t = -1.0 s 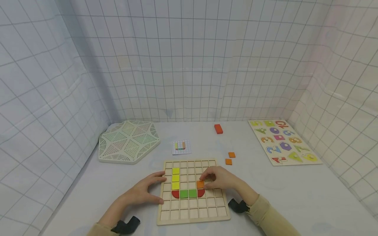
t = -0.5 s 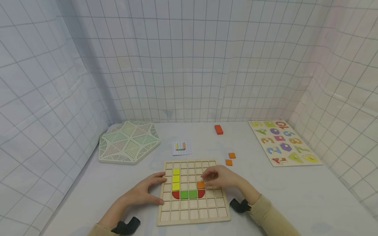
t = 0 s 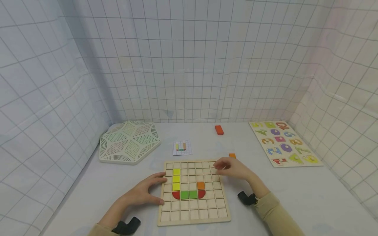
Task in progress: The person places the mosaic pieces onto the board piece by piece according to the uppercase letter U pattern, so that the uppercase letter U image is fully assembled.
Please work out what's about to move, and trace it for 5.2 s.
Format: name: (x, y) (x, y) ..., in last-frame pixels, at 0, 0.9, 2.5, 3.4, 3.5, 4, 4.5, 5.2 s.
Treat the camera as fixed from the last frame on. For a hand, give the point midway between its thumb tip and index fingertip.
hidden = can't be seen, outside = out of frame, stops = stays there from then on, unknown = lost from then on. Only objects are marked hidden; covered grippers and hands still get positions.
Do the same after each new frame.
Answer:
right hand: (209, 170) (221, 162) stops

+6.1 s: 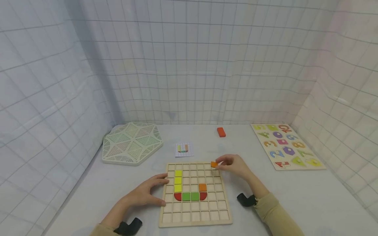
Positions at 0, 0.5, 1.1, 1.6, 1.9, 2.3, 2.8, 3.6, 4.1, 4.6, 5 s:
orange square mosaic tile: (214, 165) (208, 167) (204, 174) (203, 176) (203, 177) (203, 177) stops
right hand: (210, 165) (204, 168) (200, 174) (198, 176) stops

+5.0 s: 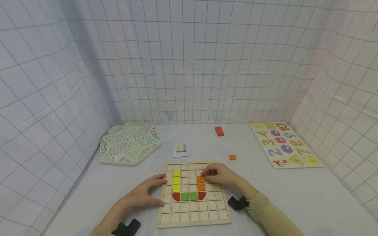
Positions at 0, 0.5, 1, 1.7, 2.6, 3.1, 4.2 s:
right hand: (197, 177) (197, 177) (200, 170) (213, 155) (222, 153) (223, 154) (225, 157)

